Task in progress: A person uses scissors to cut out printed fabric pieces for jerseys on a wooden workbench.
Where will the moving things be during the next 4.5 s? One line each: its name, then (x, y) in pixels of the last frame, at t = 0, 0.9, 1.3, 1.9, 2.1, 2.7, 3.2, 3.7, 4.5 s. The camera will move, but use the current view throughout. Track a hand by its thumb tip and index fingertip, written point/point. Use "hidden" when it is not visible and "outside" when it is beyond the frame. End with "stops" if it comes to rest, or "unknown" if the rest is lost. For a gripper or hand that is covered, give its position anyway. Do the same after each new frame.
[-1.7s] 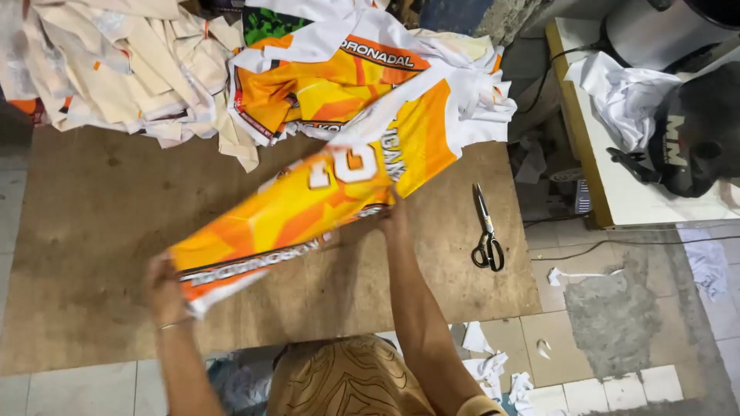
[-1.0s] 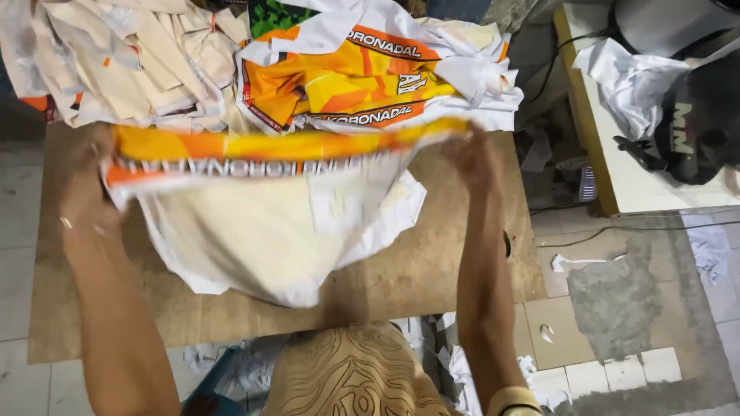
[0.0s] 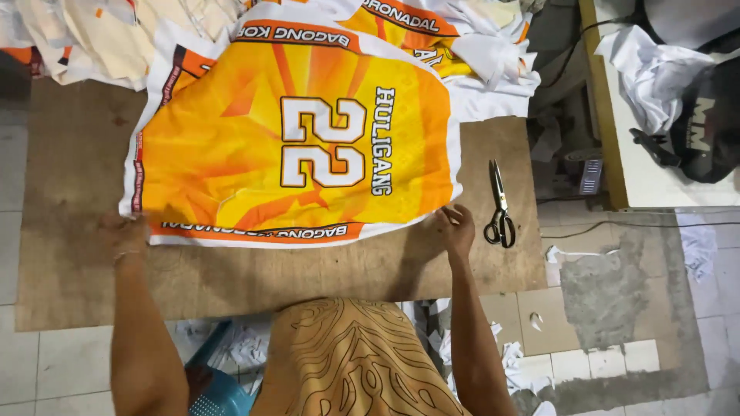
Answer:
orange and yellow number 22 jersey panel: (295, 136) (306, 157) (299, 164) (293, 212) (289, 227) (304, 229) (306, 211) (304, 210) (298, 229)
left hand: (140, 213)/(122, 224) (164, 268)/(160, 269) (169, 278)/(162, 278) (152, 319)/(144, 315) (138, 344)/(131, 340) (145, 236)/(141, 235) (207, 168)/(204, 149) (239, 214)/(213, 191) (202, 228)/(193, 227)
right hand: (440, 211)/(455, 205) (459, 216)/(458, 216) (436, 216)/(442, 223) (461, 287)/(462, 274) (464, 315)/(470, 310) (467, 223)/(468, 215) (414, 214)/(431, 201) (402, 229)/(425, 210) (418, 204)/(419, 194)

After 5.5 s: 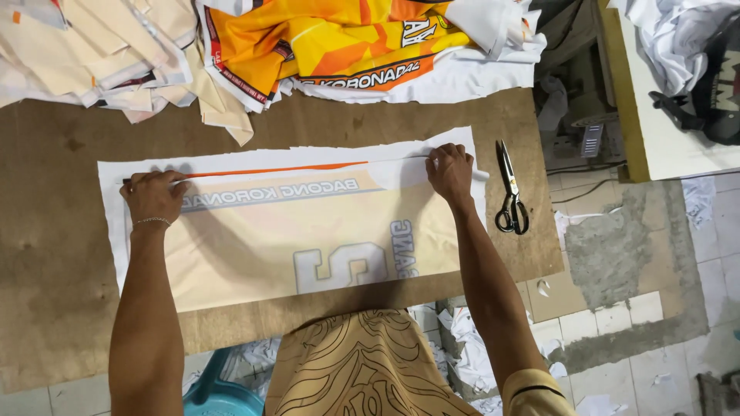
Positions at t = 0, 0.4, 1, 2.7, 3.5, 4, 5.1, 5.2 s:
orange and yellow number 22 jersey panel: (298, 229) (296, 218) (297, 220) (280, 235) (329, 238) (333, 239) (324, 253) (324, 252)
black-handled scissors: (510, 192) (510, 192) (510, 192) (510, 192) (510, 192) (510, 192) (481, 296) (479, 309)
left hand: (182, 185)/(184, 181) (184, 174)/(183, 177) (144, 196)/(138, 187) (298, 228)/(295, 216) (419, 166)/(419, 163) (424, 159)/(434, 135) (558, 279)/(564, 263) (473, 258)/(473, 240)
right hand: (431, 160)/(433, 159) (433, 153)/(436, 155) (386, 220)/(406, 190) (468, 254)/(473, 241) (458, 268)/(458, 267) (453, 259)/(465, 242) (474, 315)/(483, 297) (469, 342)/(478, 322)

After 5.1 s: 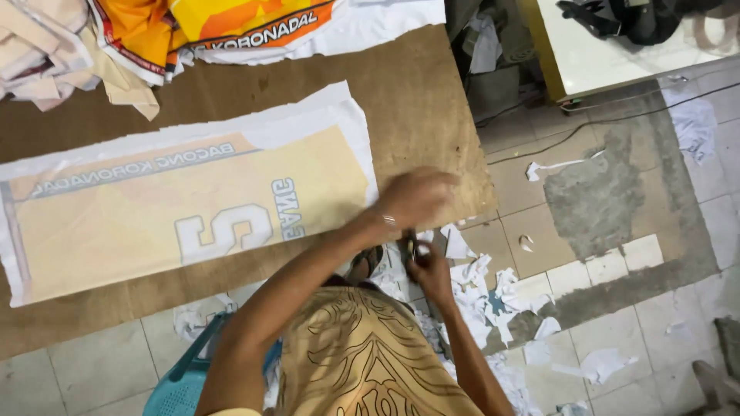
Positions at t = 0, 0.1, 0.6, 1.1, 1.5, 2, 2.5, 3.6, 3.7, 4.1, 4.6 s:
orange and yellow number 22 jersey panel: (191, 199) (190, 198) (203, 200) (204, 197) (207, 196) (206, 198) (201, 198) (196, 188) (196, 189) (193, 188) (188, 185)
black-handled scissors: (412, 245) (407, 258) (372, 245) (372, 240) (374, 245) (364, 223) (355, 221) (380, 195) (377, 190) (373, 180) (364, 167)
left hand: (451, 207)/(458, 189) (383, 202)/(384, 184) (343, 216)/(334, 183) (343, 217)/(335, 183) (343, 216)/(334, 183) (341, 215)/(331, 182) (335, 211)/(331, 182) stops
right hand: (402, 263)/(413, 245) (395, 289)/(407, 270) (358, 273)/(380, 259) (359, 261)/(379, 254) (368, 270)/(374, 264) (345, 244)/(362, 247) (335, 227)/(346, 239) (386, 227)/(395, 215) (383, 222)/(392, 208) (384, 208)/(386, 200) (368, 197)/(379, 187)

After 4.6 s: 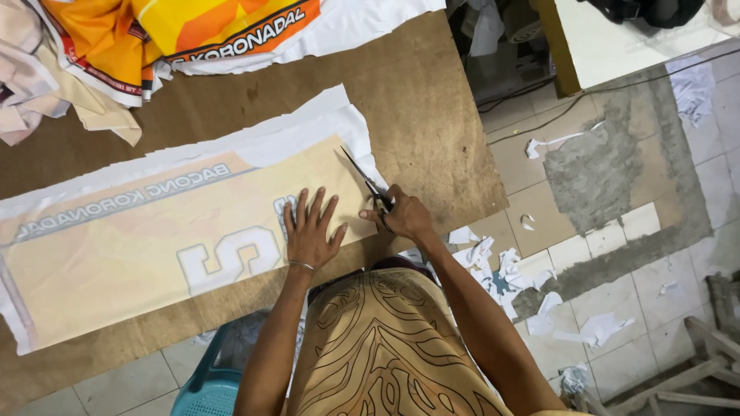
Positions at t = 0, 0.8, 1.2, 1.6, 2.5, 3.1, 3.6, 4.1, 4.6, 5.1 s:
orange and yellow number 22 jersey panel: (187, 225) (186, 236) (184, 225) (177, 224) (166, 244) (154, 239) (161, 243) (147, 246) (159, 231) (158, 231)
black-handled scissors: (370, 184) (375, 161) (379, 115) (362, 115) (331, 138) (296, 170) (271, 182) (254, 182) (260, 146) (257, 139)
left hand: (345, 226)/(337, 196) (347, 227)/(339, 197) (365, 213)/(343, 198) (374, 201)/(352, 175) (379, 198)/(355, 176) (333, 216)/(322, 201) (271, 226)/(272, 211) (238, 222)/(235, 204) (268, 220)/(264, 200) (265, 217)/(262, 198)
right hand: (376, 213)/(386, 201) (380, 193)/(394, 170) (400, 131)/(391, 112) (382, 129)/(374, 110) (356, 159)/(346, 133) (315, 195)/(325, 169) (284, 212)/(300, 198) (253, 213)/(275, 202) (286, 166)/(281, 131) (276, 164)/(275, 130)

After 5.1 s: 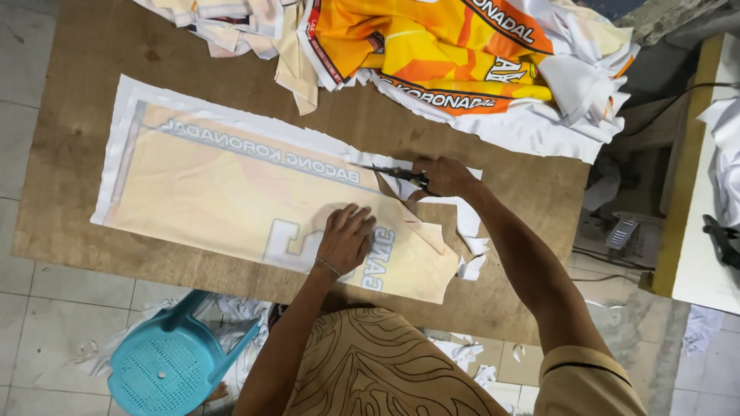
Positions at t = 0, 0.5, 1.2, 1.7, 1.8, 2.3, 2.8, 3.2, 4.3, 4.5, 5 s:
orange and yellow number 22 jersey panel: (280, 196) (280, 199) (271, 196) (273, 197) (273, 195) (245, 193) (254, 196) (256, 197) (239, 201) (249, 209) (264, 213)
black-handled scissors: (399, 173) (377, 173) (326, 158) (305, 149) (302, 149) (277, 148) (236, 133) (220, 127) (144, 102) (198, 105) (502, 256)
left hand: (368, 238)/(375, 221) (367, 243)/(372, 224) (368, 248)/(362, 230) (367, 249)/(368, 227) (366, 250)/(369, 228) (221, 206)/(215, 184) (201, 201)/(186, 173) (203, 202)/(194, 175) (199, 205)/(184, 176) (203, 206)/(189, 178) (233, 210)/(217, 180)
right hand: (405, 203)/(414, 174) (385, 201)/(394, 179) (330, 190)/(347, 163) (307, 183)/(324, 155) (306, 184)/(323, 157) (278, 178)/(297, 153) (238, 168)/(260, 139) (221, 163)/(242, 132) (166, 128)/(176, 113) (221, 129)/(217, 106) (490, 283)/(507, 285)

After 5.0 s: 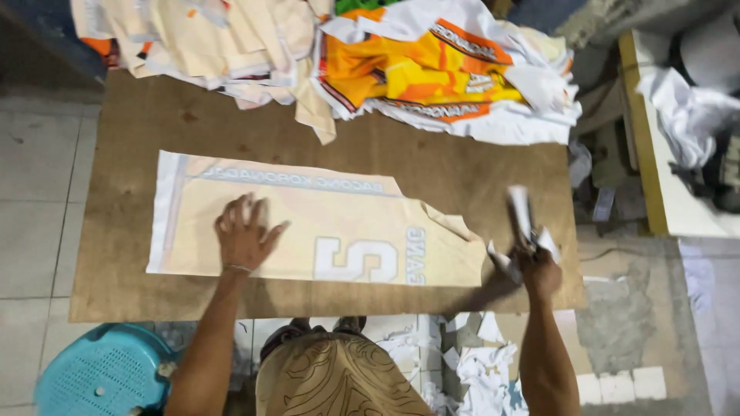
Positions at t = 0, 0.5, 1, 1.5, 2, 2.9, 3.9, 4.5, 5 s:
orange and yellow number 22 jersey panel: (314, 225) (353, 227) (434, 230) (419, 223) (394, 223) (397, 221) (407, 210) (398, 209) (403, 201)
black-handled scissors: (521, 229) (533, 415) (395, 323) (309, 325) (294, 309) (289, 267) (283, 211) (304, 217) (386, 230)
left hand: (286, 228)/(270, 202) (504, 254)/(485, 224) (337, 268)/(331, 257) (287, 270)/(272, 262) (288, 278)/(275, 264) (286, 279)/(269, 270) (285, 281)/(281, 265) (208, 351)/(200, 368) (320, 220)/(322, 220)
right hand: (519, 254)/(533, 254) (505, 400)/(520, 404) (384, 342)/(390, 333) (300, 337)/(307, 337) (281, 328)/(297, 331) (279, 273)/(290, 291) (271, 214)/(286, 233) (292, 236)/(316, 238) (365, 232)/(378, 244)

